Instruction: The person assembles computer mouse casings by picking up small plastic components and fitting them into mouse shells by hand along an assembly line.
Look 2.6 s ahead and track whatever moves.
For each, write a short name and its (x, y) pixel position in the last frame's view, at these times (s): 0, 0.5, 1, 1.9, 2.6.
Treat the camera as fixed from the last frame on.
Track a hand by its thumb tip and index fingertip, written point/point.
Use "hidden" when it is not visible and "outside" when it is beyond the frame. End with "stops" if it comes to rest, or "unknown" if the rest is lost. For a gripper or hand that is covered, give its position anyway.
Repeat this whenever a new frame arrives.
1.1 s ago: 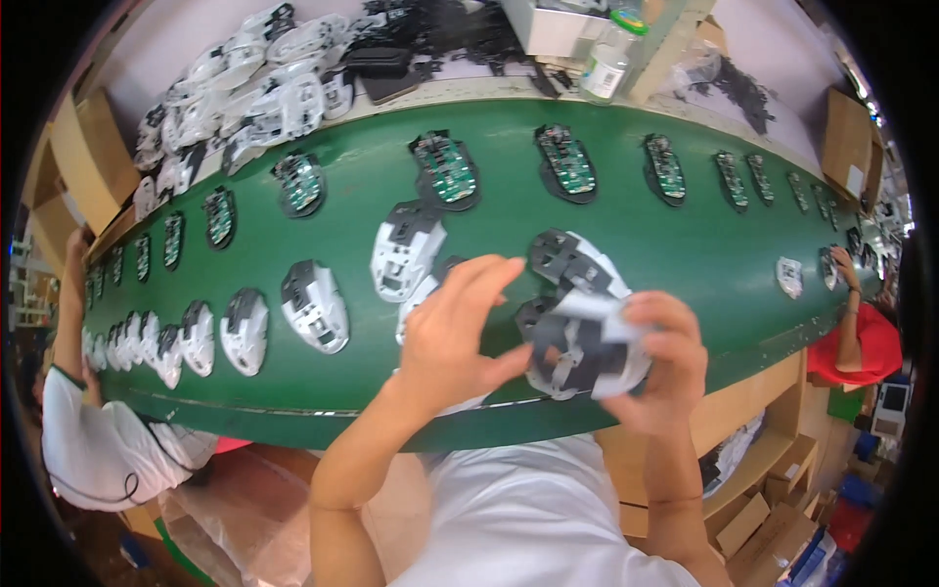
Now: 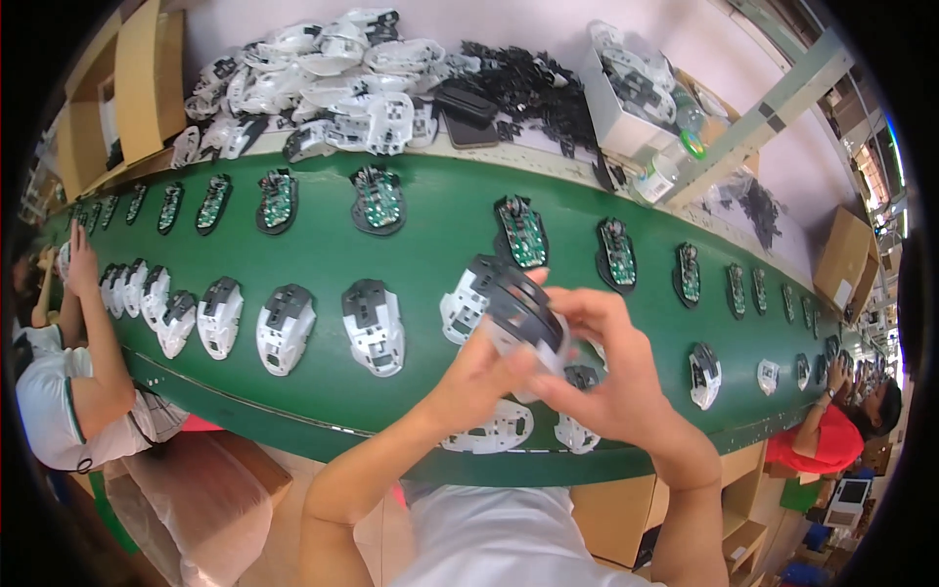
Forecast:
white and black mouse shell: (524, 316) (477, 299) (491, 315) (492, 352) (499, 356)
small black plastic button piece: hidden (502, 130) (559, 249) (528, 348) (531, 365)
left hand: (535, 358)/(522, 269) (481, 288)/(475, 254) (489, 302)/(492, 275) (498, 351)/(509, 320) (507, 371)/(519, 328)
right hand: (538, 393)/(558, 291) (508, 140)/(503, 127) (579, 245)/(569, 238) (532, 370)/(545, 350) (533, 380)/(550, 358)

